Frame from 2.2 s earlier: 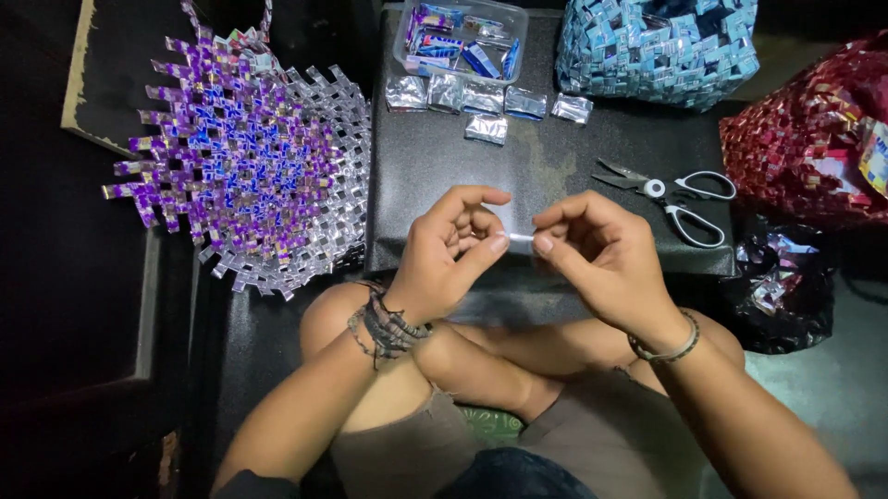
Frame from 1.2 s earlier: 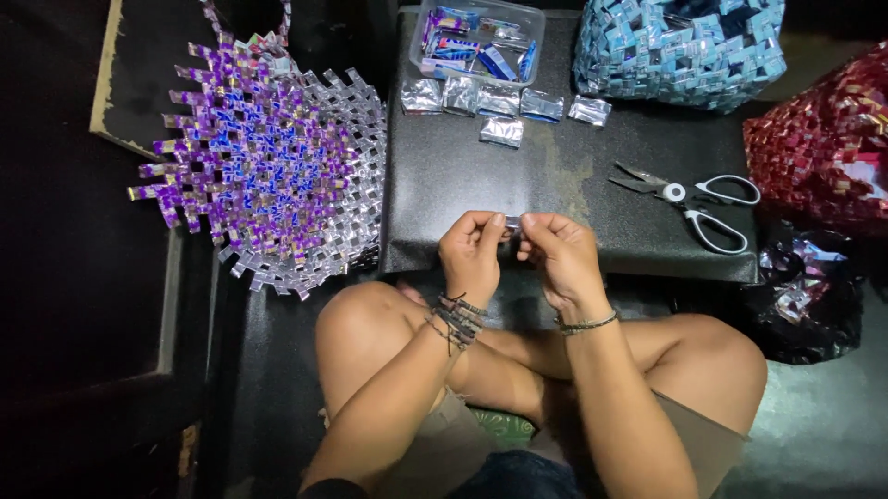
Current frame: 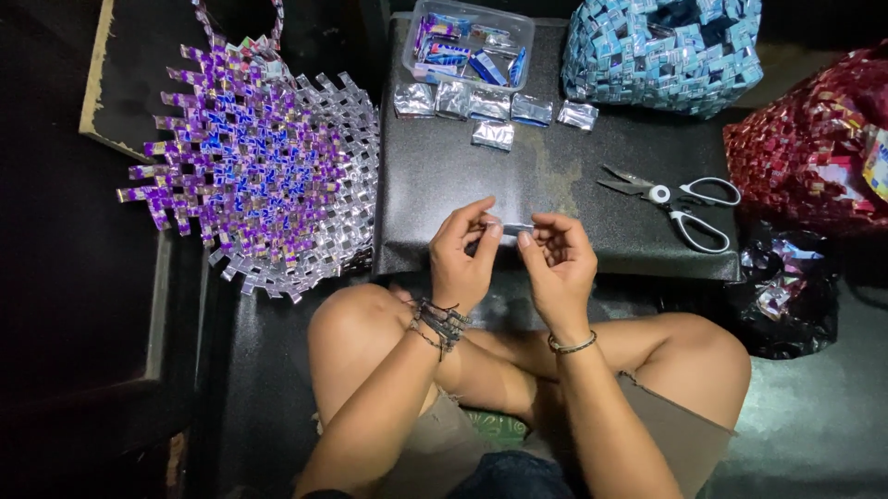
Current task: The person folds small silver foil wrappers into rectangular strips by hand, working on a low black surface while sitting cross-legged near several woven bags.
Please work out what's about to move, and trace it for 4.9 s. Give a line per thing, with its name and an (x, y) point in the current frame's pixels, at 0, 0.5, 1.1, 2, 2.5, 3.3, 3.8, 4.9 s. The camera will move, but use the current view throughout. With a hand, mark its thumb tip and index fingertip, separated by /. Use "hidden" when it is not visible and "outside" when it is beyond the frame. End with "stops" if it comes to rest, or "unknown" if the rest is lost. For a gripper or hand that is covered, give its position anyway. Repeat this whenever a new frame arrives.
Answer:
folded silver foil strip: (511, 229) (519, 241) (523, 249) (538, 265) (539, 268) (535, 256) (521, 253) (527, 251)
left hand: (496, 223)/(492, 201) (518, 247)/(520, 237) (516, 248)/(514, 251) (526, 262)/(522, 266) (534, 274)/(528, 272) (519, 263)/(516, 271) (514, 255)/(511, 245) (512, 254)/(519, 233)
right hand: (521, 236)/(535, 217) (521, 248)/(530, 230) (529, 256)/(527, 246) (563, 254)/(548, 258) (554, 281)/(549, 273) (530, 269)/(534, 248) (534, 250)/(531, 257) (536, 261)/(540, 243)

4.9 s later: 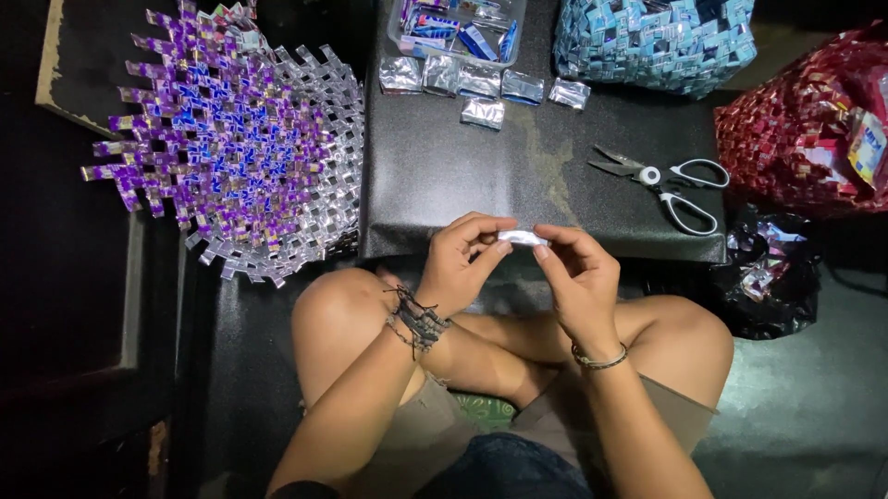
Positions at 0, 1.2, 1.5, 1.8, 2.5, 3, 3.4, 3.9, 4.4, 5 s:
folded silver foil strip: (522, 237) (511, 248) (518, 242) (523, 243) (518, 247) (524, 265) (516, 262) (516, 264) (520, 246) (517, 245)
left hand: (506, 241)/(513, 219) (500, 239)/(506, 217) (499, 239)/(501, 223) (511, 248)/(512, 239) (506, 250)/(504, 249) (511, 263)/(506, 262) (500, 262)/(496, 261) (508, 264)/(513, 261) (507, 252)/(510, 232) (502, 244)/(508, 243)
right hand: (531, 248)/(535, 229) (516, 249)/(510, 240) (515, 248)/(510, 231) (536, 244)/(536, 233) (528, 256)/(521, 245) (529, 277)/(529, 269) (530, 274)/(532, 274) (521, 272)/(525, 269) (530, 260)/(537, 243) (531, 252)/(531, 253)

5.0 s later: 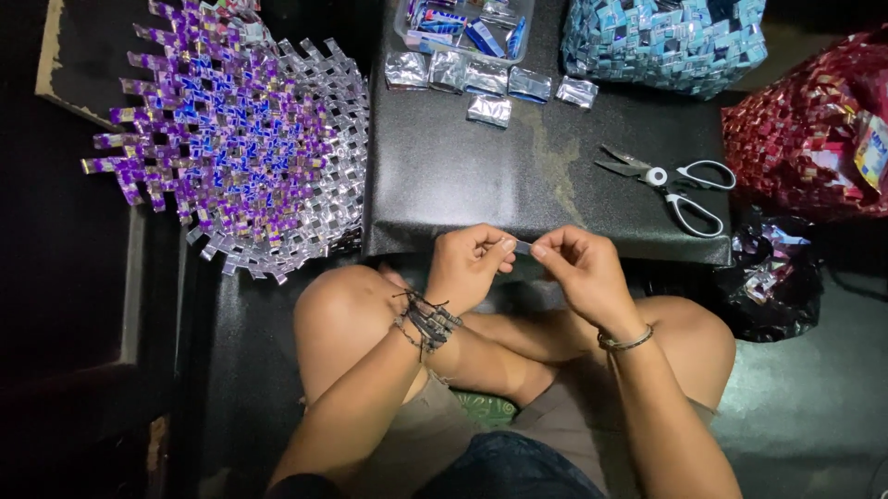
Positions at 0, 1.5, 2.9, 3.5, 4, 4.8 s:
folded silver foil strip: (522, 244) (525, 231) (513, 200) (597, 131) hidden hidden
silver foil wrapper with blue print: (488, 109) (488, 109) (488, 109) (488, 109) (488, 109) (516, 168)
left hand: (506, 243)/(512, 242) (514, 240)/(519, 260) (501, 219)/(508, 240) (426, 169)/(458, 183) (427, 163)/(457, 178) (444, 174)/(462, 187)
right hand: (535, 251)/(535, 253) (538, 205)/(535, 235) (516, 202)/(512, 208) (592, 146)/(594, 133) outside (511, 177)/(516, 163)

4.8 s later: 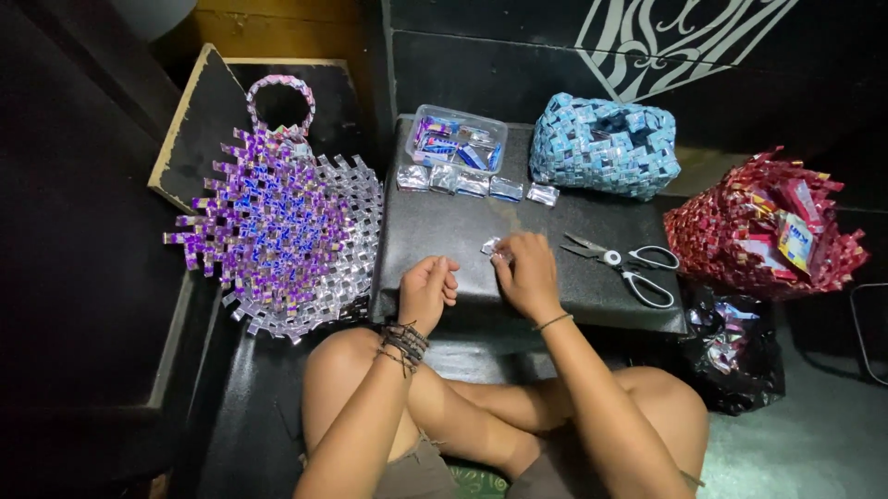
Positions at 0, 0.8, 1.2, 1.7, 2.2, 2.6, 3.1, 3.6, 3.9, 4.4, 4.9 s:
silver foil wrapper with blue print: (493, 248) (497, 257) (502, 262) (506, 252) (499, 269) (510, 265) (505, 268) (502, 277) (502, 278) (516, 280) (517, 281)
left hand: (442, 259)/(456, 269) (485, 253)/(490, 259) (492, 266)/(491, 262) (499, 263)/(512, 242) (487, 276)/(490, 270) (496, 272)/(487, 241) (497, 268)/(495, 250) (488, 265)/(498, 248) (491, 268)/(502, 250) (515, 289)/(516, 277) (509, 279)/(509, 284)
right hand: (495, 261)/(498, 251) (495, 266)/(499, 254) (516, 267)/(511, 257) (504, 269)/(507, 265) (501, 278)/(503, 271) (510, 278)/(530, 256) (503, 280)/(517, 263) (507, 296)/(514, 276) (505, 299)/(508, 286) (516, 301)/(513, 289) (523, 297)/(533, 291)

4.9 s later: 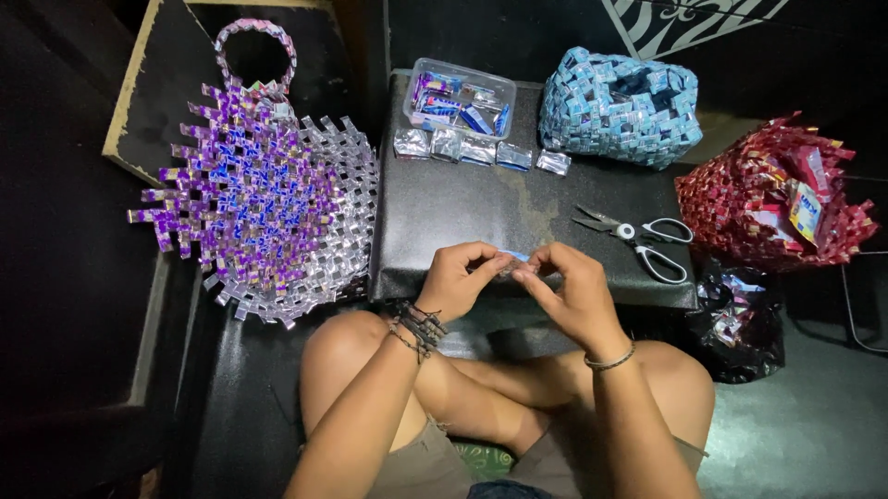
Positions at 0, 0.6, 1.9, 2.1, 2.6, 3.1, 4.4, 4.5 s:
silver foil wrapper with blue print: (515, 262) (499, 246) (487, 248) stops
left hand: (505, 259)/(505, 264) (488, 249)/(485, 249) (476, 248)/(479, 244) (473, 246)/(476, 239) (464, 249)/(470, 243) (468, 249)/(473, 239) (472, 239)/(473, 239) (476, 243)/(476, 245)
right hand: (521, 279)/(531, 272) (506, 249)/(507, 240) (489, 249)/(484, 240) (495, 247)/(488, 236) (497, 253)/(489, 243) (501, 243)/(491, 238) (494, 240)/(492, 247) (493, 241)/(490, 248)

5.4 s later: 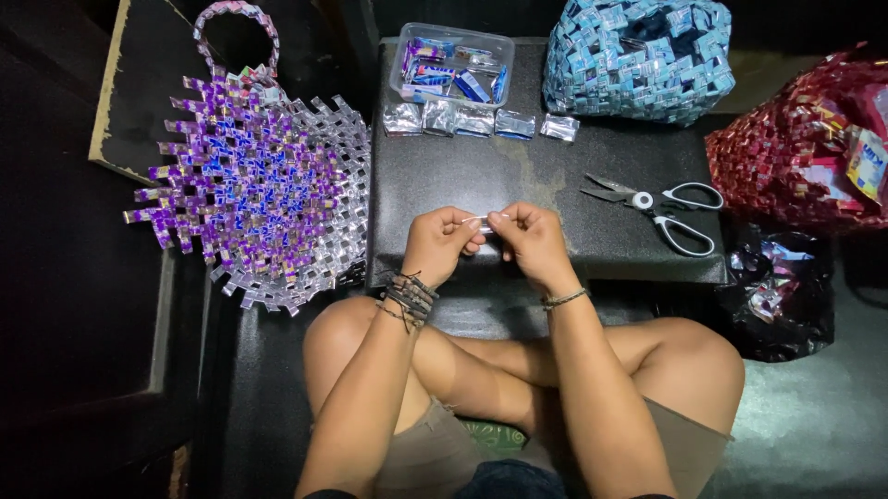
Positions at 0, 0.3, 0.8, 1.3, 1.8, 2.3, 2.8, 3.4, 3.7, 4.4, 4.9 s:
silver foil wrapper with blue print: (481, 223) (484, 221) (487, 221) (487, 228) (488, 227) (483, 226) (485, 223) (487, 221) (489, 220) (492, 242) (502, 258)
left hand: (473, 223)/(476, 223) (470, 220)/(475, 220) (472, 220)/(476, 219) (472, 222)/(479, 225) (478, 226)/(478, 225) (466, 222)/(467, 224) (464, 214)/(464, 218) (474, 220)/(471, 214) (471, 223)/(469, 211) (490, 239)/(491, 218) (491, 251)/(495, 234)
right hand: (492, 217)/(497, 226) (500, 211)/(500, 227) (488, 217)/(493, 220) (493, 216)/(494, 219) (494, 219)/(498, 224) (500, 215)/(499, 228) (514, 209)/(502, 220) (505, 218)/(503, 203) (511, 215)/(513, 200) (504, 235)/(504, 234) (516, 247)/(508, 251)

